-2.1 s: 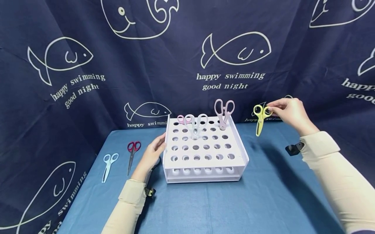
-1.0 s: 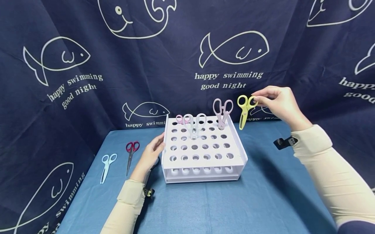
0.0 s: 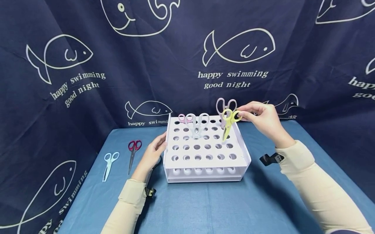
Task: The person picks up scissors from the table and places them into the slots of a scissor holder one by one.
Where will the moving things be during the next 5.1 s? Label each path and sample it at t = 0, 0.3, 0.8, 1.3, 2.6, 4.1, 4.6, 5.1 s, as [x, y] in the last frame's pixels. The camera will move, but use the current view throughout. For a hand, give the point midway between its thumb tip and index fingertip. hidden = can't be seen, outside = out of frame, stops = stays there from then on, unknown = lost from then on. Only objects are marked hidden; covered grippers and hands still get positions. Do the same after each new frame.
yellow scissors: [229, 122] [227, 126] [223, 133] [221, 139] [219, 144] stops
right hand: [242, 112] [241, 116] [235, 125] [230, 132] [228, 139] [232, 132] [237, 128] [241, 128]

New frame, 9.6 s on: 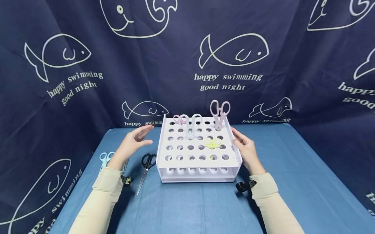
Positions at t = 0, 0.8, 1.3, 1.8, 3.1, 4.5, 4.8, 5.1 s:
black-handled scissors: [146, 168] [146, 168] [146, 168] [146, 168] [146, 168] [141, 166] [140, 161] [139, 154]
left hand: [155, 133] [149, 142] [148, 149] [151, 154] [151, 159] [141, 152] [138, 149] [136, 143]

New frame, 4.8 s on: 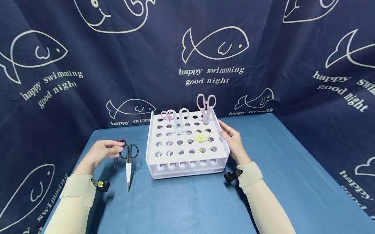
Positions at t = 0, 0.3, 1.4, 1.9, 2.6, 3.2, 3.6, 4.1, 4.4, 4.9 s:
black-handled scissors: [129, 161] [127, 153] [122, 136] [119, 127] [120, 111] [134, 101] [143, 100] [150, 101] [154, 103] [154, 104]
left hand: [127, 148] [124, 142] [117, 124] [111, 116] [111, 100] [123, 89] [135, 88] [142, 90] [145, 92] [147, 94]

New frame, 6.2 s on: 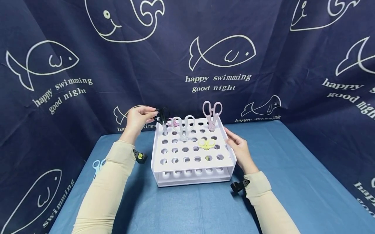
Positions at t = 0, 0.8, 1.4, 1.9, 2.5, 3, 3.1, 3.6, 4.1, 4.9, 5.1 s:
black-handled scissors: [163, 120] [164, 126] [165, 127] stops
left hand: [159, 111] [162, 118] [162, 119] [161, 119] [161, 120] [162, 123] [162, 123] [162, 124] [161, 124] [160, 121] [160, 120]

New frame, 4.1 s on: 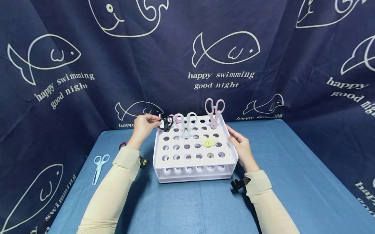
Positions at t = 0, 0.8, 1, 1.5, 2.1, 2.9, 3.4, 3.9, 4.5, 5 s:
red-handled scissors: [122, 146] [122, 146] [122, 146] [122, 146] [122, 146] [122, 146] [122, 146] [122, 146] [122, 146] [120, 156]
left hand: [163, 121] [162, 118] [162, 117] [159, 115] [146, 115] [134, 122] [130, 126] [128, 129] [131, 136] [130, 143]

